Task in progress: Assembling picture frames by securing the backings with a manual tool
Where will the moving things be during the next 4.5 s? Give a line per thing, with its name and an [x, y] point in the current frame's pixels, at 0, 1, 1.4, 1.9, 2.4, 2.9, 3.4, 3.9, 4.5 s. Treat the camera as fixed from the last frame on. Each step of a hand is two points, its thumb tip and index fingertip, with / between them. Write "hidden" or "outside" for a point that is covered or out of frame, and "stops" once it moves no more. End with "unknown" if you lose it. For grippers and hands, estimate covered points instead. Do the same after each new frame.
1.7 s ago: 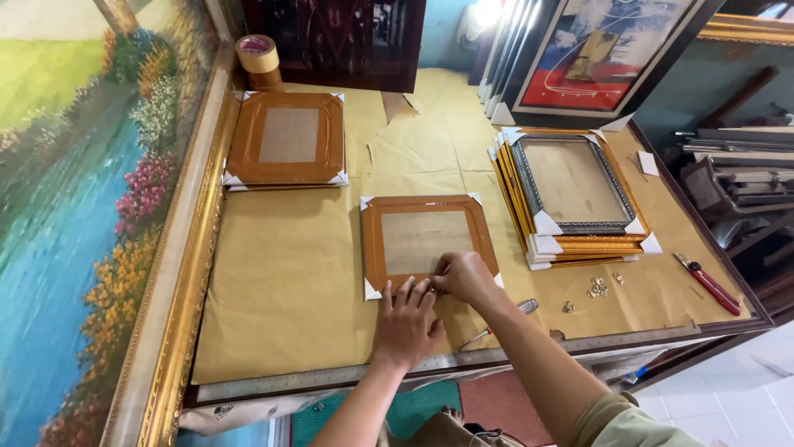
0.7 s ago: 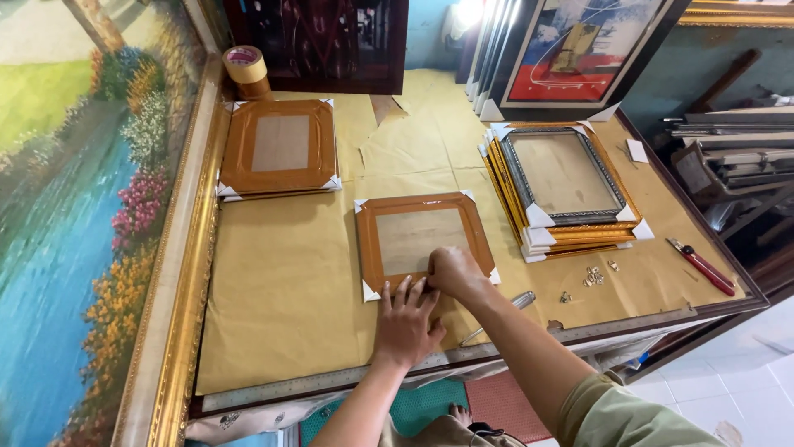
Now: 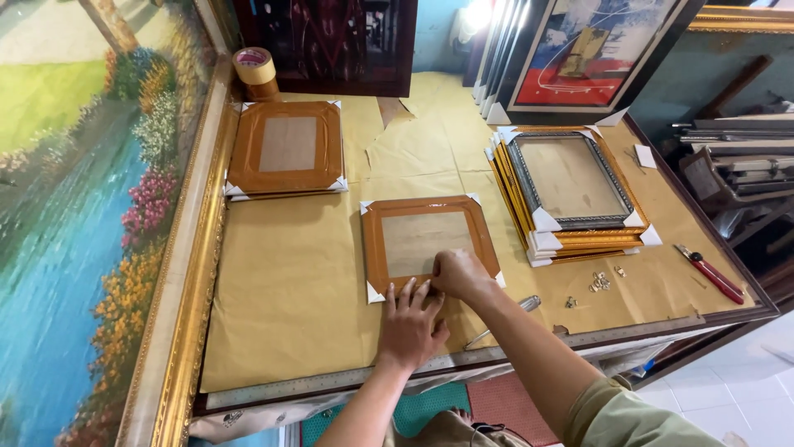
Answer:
small metal frame hanger: hidden hidden [438, 283] [441, 288] [434, 297] [425, 307] [392, 330] [462, 310] [616, 282]
left hand: [441, 323]/[441, 297] [442, 324]/[442, 299] [441, 326]/[442, 294] [442, 316]/[443, 291] [438, 294]/[445, 288] [423, 302]/[420, 300] [399, 334]/[389, 322] [445, 318]/[438, 321] [554, 266]/[557, 304]
right hand: [433, 283]/[437, 277] [433, 286]/[433, 281] [442, 284]/[447, 276] [588, 304]/[585, 297] [596, 294]/[597, 287] [513, 297]/[502, 292] [398, 324]/[390, 329] [463, 306]/[463, 311] [632, 297]/[621, 290]

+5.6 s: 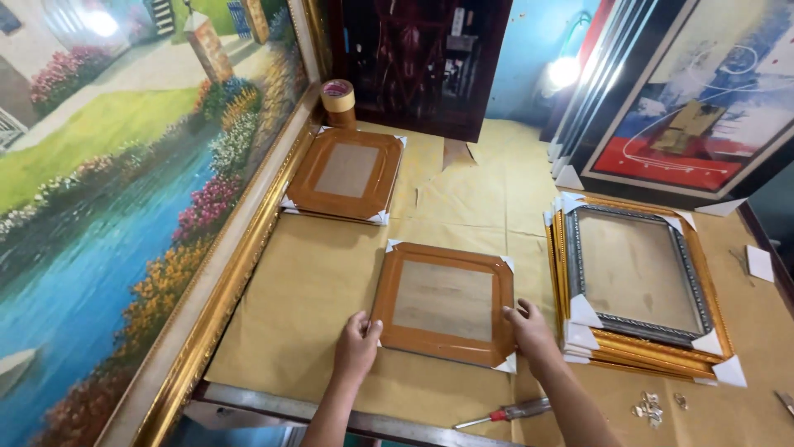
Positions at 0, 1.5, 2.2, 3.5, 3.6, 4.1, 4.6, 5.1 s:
brown picture frame with taped backing: [445, 303] [341, 160] [345, 164] stops
dark silver ornate picture frame: [636, 272] [636, 272] [636, 272] [636, 272] [627, 268] [643, 270] [636, 239] [547, 233]
left hand: [378, 321]/[365, 313] [291, 219]/[301, 219] [343, 278]/[339, 260] [583, 308]/[561, 296] [589, 306]/[567, 294] [607, 311]/[585, 294] [570, 301]/[555, 285] [507, 313]/[504, 302]
right hand: [505, 307]/[519, 300] [339, 194]/[335, 198] [430, 296]/[430, 296] [733, 344]/[732, 330] [733, 344]/[730, 332] [756, 352]/[739, 335] [749, 311]/[739, 321] [549, 317]/[556, 289]

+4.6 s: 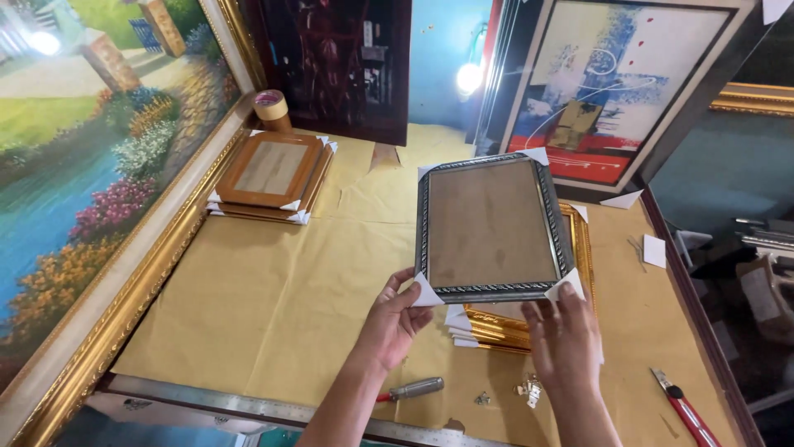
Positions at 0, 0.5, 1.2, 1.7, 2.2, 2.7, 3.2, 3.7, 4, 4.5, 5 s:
dark silver ornate picture frame: [489, 227] [410, 223] [359, 270] stops
screwdriver with clear and red handle: [403, 391] [403, 391] [403, 391] [422, 384] [415, 311] [405, 314] [407, 314] [408, 314] [410, 318] [407, 316] [396, 323]
left hand: [419, 285]/[415, 272] [355, 297]/[371, 290] [323, 296]/[320, 295] [326, 312]/[324, 295] [350, 352]/[353, 325] stops
right hand: [565, 288]/[558, 298] [405, 301]/[417, 276] [358, 336]/[356, 311] [408, 393]/[402, 373] [376, 314]/[386, 295] [355, 312]/[363, 297] [357, 314]/[366, 296] [356, 315]/[366, 298] [356, 303]/[382, 314] [357, 300]/[381, 307] [349, 309]/[387, 313]

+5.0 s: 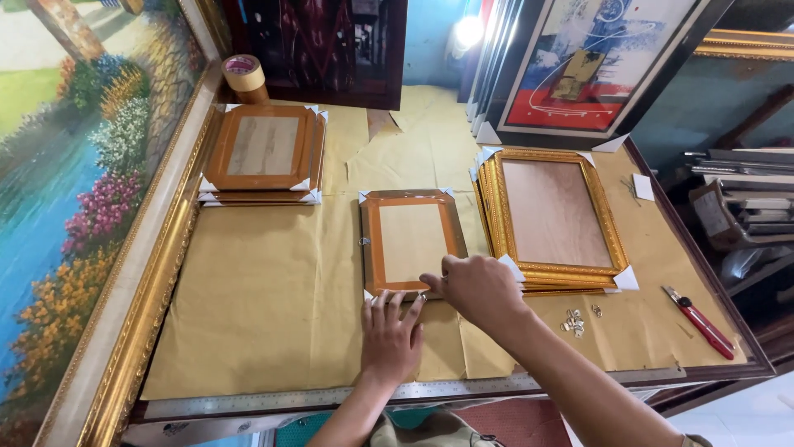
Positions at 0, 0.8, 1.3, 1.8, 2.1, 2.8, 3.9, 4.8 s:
right hand: [423, 280]/[459, 278] [405, 300]/[397, 223] [431, 279]/[437, 272] [448, 276]/[432, 295] [407, 276]/[435, 208] [458, 268]/[436, 289] [440, 287]/[436, 300] [434, 275]/[438, 266]

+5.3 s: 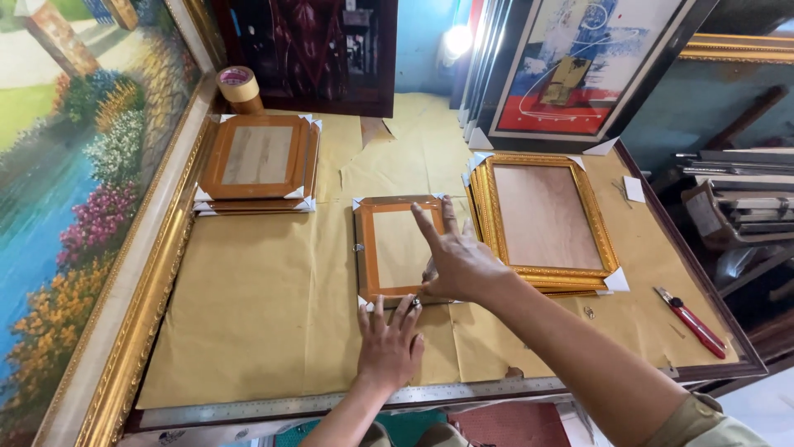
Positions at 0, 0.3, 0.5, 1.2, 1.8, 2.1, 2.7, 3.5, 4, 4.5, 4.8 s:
right hand: [420, 296]/[413, 204] [434, 276]/[433, 263] [423, 271]/[424, 258] [420, 270]/[455, 282] [436, 274]/[422, 287] [441, 279]/[391, 249] [453, 277]/[435, 275] [399, 295]/[401, 215] [423, 275]/[424, 256] [442, 274]/[388, 261] [395, 262]/[418, 198]

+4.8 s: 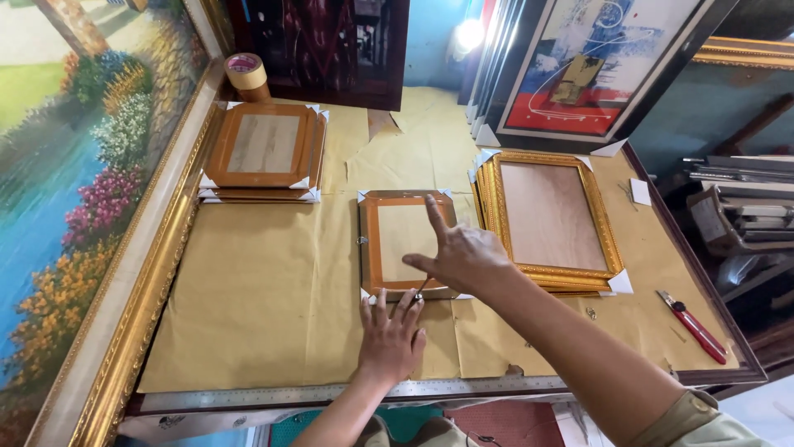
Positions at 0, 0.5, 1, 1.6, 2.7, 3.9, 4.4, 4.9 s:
right hand: [401, 257]/[426, 194] [432, 276]/[439, 261] [415, 298]/[408, 211] [432, 263]/[432, 236] [427, 254]/[446, 262] [439, 278]/[434, 271] [440, 255]/[408, 274] [414, 247]/[446, 265]

